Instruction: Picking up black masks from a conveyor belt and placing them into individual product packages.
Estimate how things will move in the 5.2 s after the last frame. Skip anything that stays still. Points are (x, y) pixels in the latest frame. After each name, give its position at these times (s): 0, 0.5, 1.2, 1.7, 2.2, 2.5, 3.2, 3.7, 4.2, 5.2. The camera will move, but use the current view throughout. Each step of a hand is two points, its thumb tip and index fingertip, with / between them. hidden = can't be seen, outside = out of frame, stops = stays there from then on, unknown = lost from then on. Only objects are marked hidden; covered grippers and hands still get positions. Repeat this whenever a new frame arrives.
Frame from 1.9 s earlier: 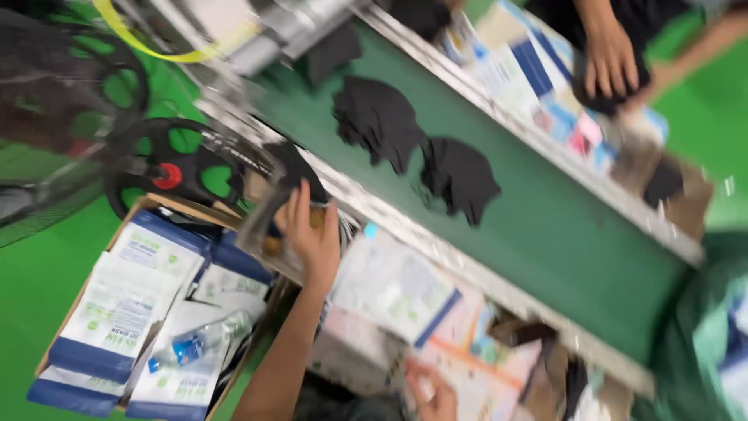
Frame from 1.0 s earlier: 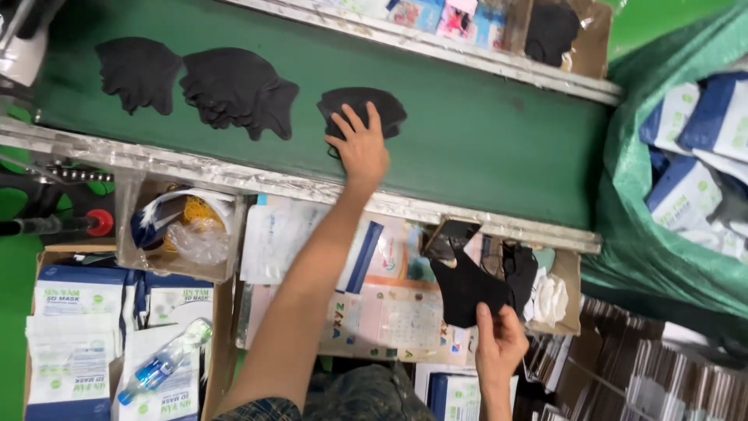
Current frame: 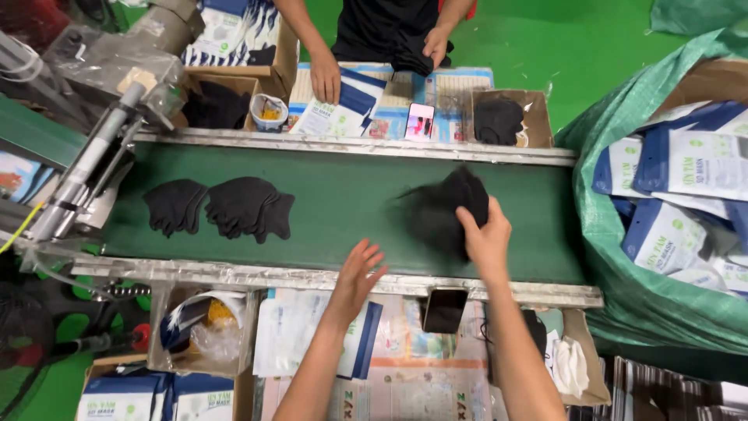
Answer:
stack of black masks: (446, 213) (394, 237) (387, 246) (414, 297) (416, 352) (423, 347) (416, 333) hidden hidden hidden
stack of black masks: (248, 208) (248, 208) (248, 208) (248, 208) (248, 208) (248, 208) (248, 208) (248, 208) (248, 208) (325, 204)
white and blue mask pouch: (327, 336) (327, 336) (327, 336) (329, 322) (341, 321) (343, 317) (339, 323) (394, 362) (412, 391) (646, 260)
left hand: (359, 253)/(367, 241) (384, 246)/(376, 215) (382, 253)/(369, 209) (369, 331)/(360, 320) (378, 336)/(376, 317) (392, 335)/(387, 319) (366, 318)/(371, 309) (385, 368)/(392, 330) (419, 414)/(422, 390) (372, 222)/(325, 182)
right hand: (461, 210)/(475, 195) (400, 245)/(422, 188) (378, 243)/(381, 208) (405, 319)/(415, 297) (405, 368)/(413, 350) (409, 359)/(421, 336) (401, 341)/(415, 327) (406, 367)/(403, 349) (433, 401)/(424, 385) (688, 317)/(674, 317)

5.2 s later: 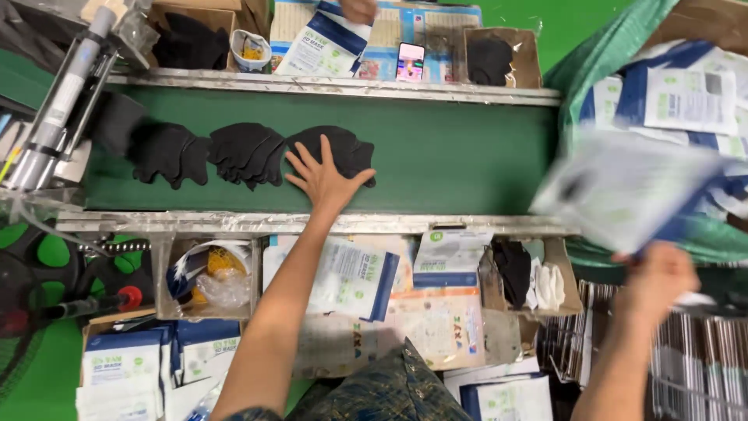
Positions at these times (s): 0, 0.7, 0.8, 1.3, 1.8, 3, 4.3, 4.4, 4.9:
stack of black masks: (330, 154) (403, 159) (426, 144) (365, 137) (386, 166) (513, 295) hidden hidden (423, 309)
white and blue mask pouch: (450, 257) (450, 257) (450, 257) (450, 257) (450, 257) (443, 259) (351, 271) (354, 278) (350, 279)
left hand: (371, 174)/(323, 136) (373, 168)/(363, 147) (322, 167)/(331, 153) (371, 177)/(366, 162) (388, 195)/(375, 154) (412, 278)/(414, 276) (356, 281)/(354, 281) (368, 266)/(357, 260) (376, 285)/(374, 282)
right hand: (658, 240)/(646, 241) (408, 172)/(408, 153) (436, 173)/(437, 131) (390, 168)/(428, 127) (383, 183)/(377, 157) (497, 311)/(502, 303) (364, 340)/(357, 340) (373, 356)/(358, 352) (421, 330)/(428, 309)

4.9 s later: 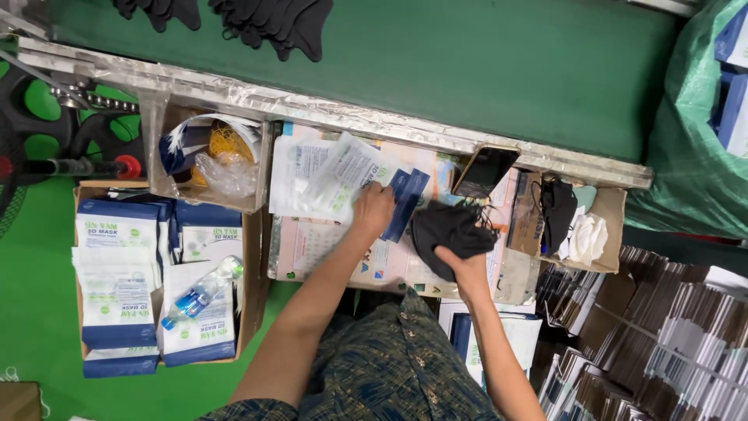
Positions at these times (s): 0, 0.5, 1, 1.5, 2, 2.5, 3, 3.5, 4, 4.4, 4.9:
stack of black masks: (450, 237) (417, 201) (443, 215) hidden hidden hidden hidden hidden hidden hidden hidden
stack of black masks: (272, 23) (272, 23) (272, 23) (272, 23) (272, 23) (263, 5) (370, 33) (475, 24) (431, 39) (428, 76) (451, 133)
white and blue mask pouch: (365, 185) (373, 201) (419, 223) (450, 231) (476, 217) outside hidden hidden hidden hidden hidden
left hand: (392, 197)/(390, 193) (403, 195)/(398, 158) (432, 255)/(460, 195) (462, 232)/(459, 211) (487, 205)/(486, 195) (354, 47)/outside (349, 46)/(348, 16) (344, 90)/(346, 76) (400, 100)/(385, 59) (406, 116)/(393, 47) (404, 167)/(392, 150)
right hand: (434, 252)/(444, 233) (426, 215)/(437, 182) (451, 250)/(454, 238) (474, 243)/(470, 228) (500, 207)/(504, 202) outside (472, 91)/(500, 36) (471, 43)/(488, 18) (442, 76)/outside (424, 117)/(426, 57) (438, 166)/(443, 152)

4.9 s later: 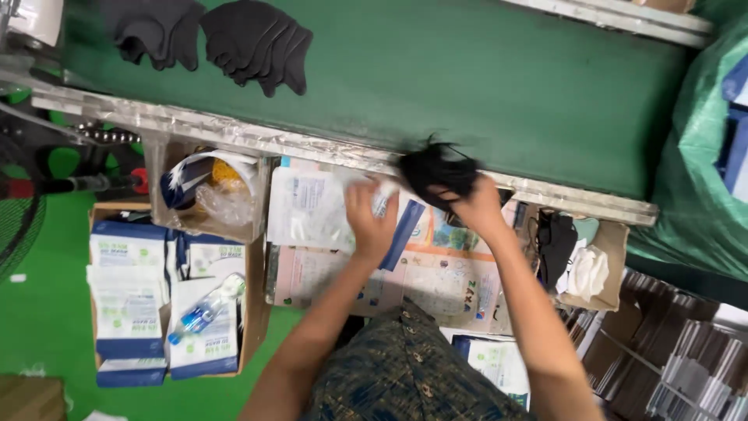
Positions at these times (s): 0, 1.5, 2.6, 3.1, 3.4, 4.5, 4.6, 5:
stack of black masks: (438, 173) (415, 296) hidden hidden hidden hidden hidden hidden
stack of black masks: hidden (115, 61) (115, 61) (115, 61) (115, 61) (480, 112) (410, 45) (339, 87)
white and blue mask pouch: (374, 219) (392, 260) (421, 263) outside hidden hidden hidden hidden
left hand: (397, 198)/(385, 183) (418, 286)/(429, 238) (434, 239)/(440, 230) (391, 166)/(377, 125) (336, 135)/(317, 102) (304, 108)/(311, 95) (334, 119)/(336, 101) (350, 121)/(345, 99)
right hand: (434, 195)/(440, 180) (430, 262)/(433, 248) (482, 268)/(486, 260) outside (558, 192)/(548, 185) (404, 86)/(412, 51) (420, 64)/(438, 47) (387, 105)/(453, 23)

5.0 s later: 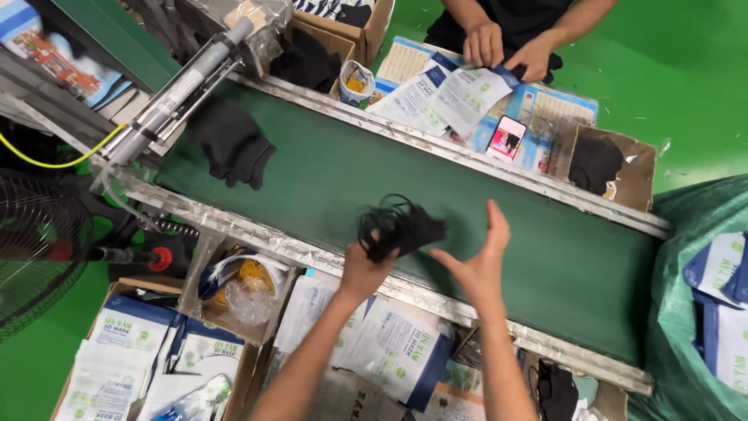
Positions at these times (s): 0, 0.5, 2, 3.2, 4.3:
stack of black masks: (402, 229) (415, 258) (481, 408) hidden hidden
stack of black masks: (236, 147) (236, 147) (236, 147) (236, 147) (318, 181)
white and blue mask pouch: (400, 351) (400, 351) (398, 326) (430, 402) outside
left hand: (397, 251)/(396, 234) (408, 267)/(392, 213) (422, 347)/(422, 341) outside/(461, 405) (377, 242)/(349, 186)
right hand: (434, 247)/(491, 203) (421, 253)/(427, 219) (462, 397)/(475, 378) outside/(458, 411) outside

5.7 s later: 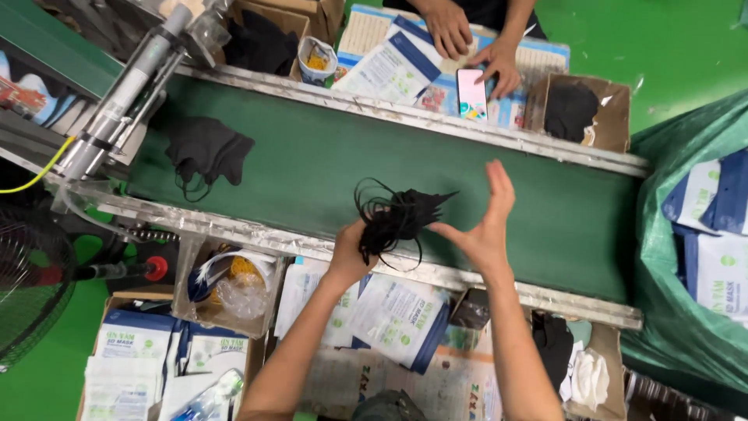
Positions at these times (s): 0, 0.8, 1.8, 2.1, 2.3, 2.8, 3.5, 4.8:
stack of black masks: (400, 219) (426, 264) (441, 328) (439, 330) hidden hidden hidden hidden
white and blue mask pouch: (397, 322) (397, 322) (402, 333) (400, 341) (419, 382) (399, 384) outside hidden
left hand: (383, 243)/(388, 207) (417, 277)/(426, 235) (407, 312)/(408, 292) (419, 353)/(424, 318) (415, 384)/(402, 329) (415, 398)/(418, 377) outside/(457, 419) (492, 393)/(508, 372)
right hand: (433, 215)/(497, 163) (417, 277)/(424, 226) (442, 336)/(454, 315) (435, 334)/(443, 330) (442, 363)/(440, 348) (429, 391)/(430, 389) outside outside

